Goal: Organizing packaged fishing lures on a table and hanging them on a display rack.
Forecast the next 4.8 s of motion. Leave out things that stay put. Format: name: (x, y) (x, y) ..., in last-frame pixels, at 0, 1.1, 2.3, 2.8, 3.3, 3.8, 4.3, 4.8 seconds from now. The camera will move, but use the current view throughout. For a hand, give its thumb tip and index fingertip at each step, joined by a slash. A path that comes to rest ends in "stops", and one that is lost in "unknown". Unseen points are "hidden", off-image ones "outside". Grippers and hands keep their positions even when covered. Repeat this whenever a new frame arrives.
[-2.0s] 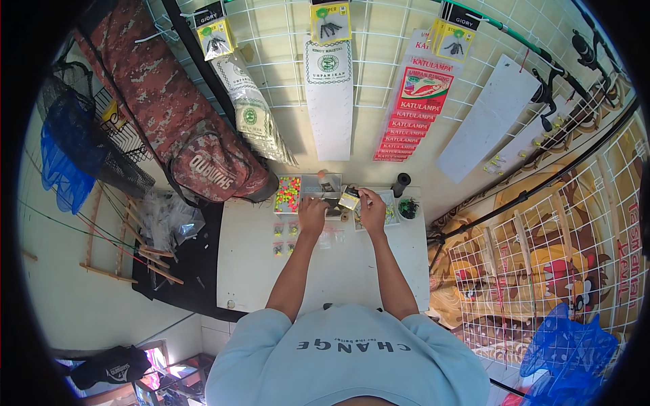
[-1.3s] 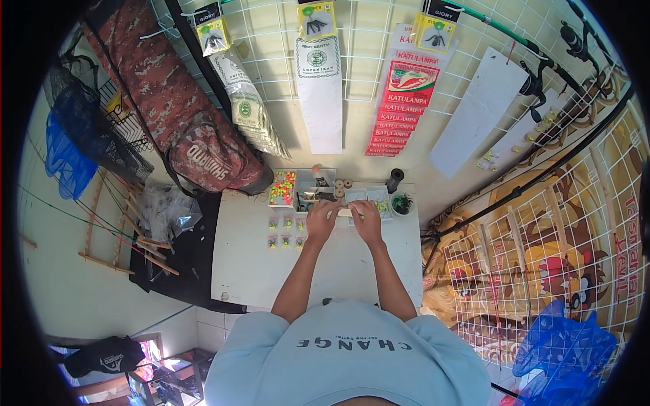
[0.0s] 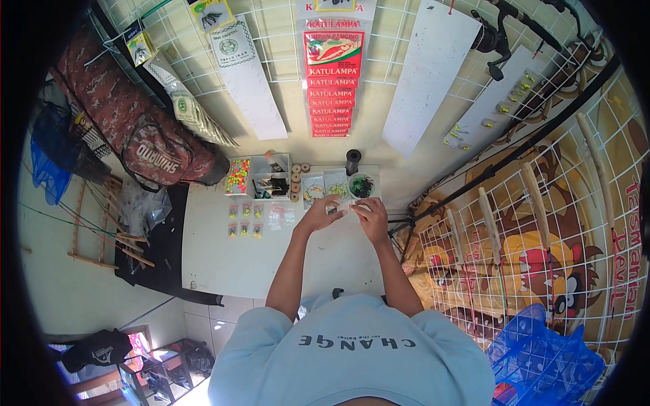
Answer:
yellow and black GIORY tackle packet: (344, 206) (345, 209) (333, 207) (331, 202) (337, 199) (340, 198) stops
left hand: (345, 215)/(340, 200) (341, 219)/(343, 198) (324, 217)/(333, 198) (327, 214)/(328, 199) (337, 209)/(337, 189) (341, 207)/(341, 188) (341, 209)/(341, 191) (339, 204)/(339, 187)
right hand: (356, 211)/(353, 206) (354, 208)/(353, 197) (348, 215)/(345, 210) (343, 210)/(341, 205) (341, 198)/(344, 194) (345, 197)/(348, 194) (353, 204)/(347, 201) (362, 195)/(362, 190)

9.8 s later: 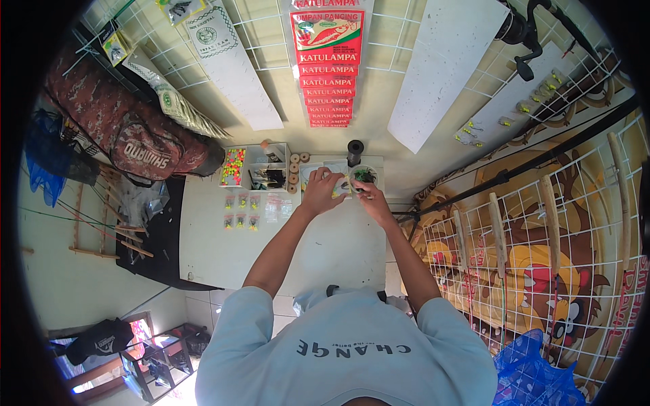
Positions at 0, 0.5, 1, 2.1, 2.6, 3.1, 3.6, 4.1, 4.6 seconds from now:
yellow and black GIORY tackle packet: (342, 188) (342, 187) (343, 190) (348, 197) (340, 189) (316, 193) (254, 191) (240, 173) (222, 119)
right hand: (360, 198)/(352, 181) (353, 192)/(353, 180) (356, 189)/(361, 178) (354, 197)/(359, 192) (351, 202)/(354, 200) (328, 209)/(331, 202) (264, 208)/(269, 196) (250, 197)/(249, 185) (236, 154)/(232, 137)

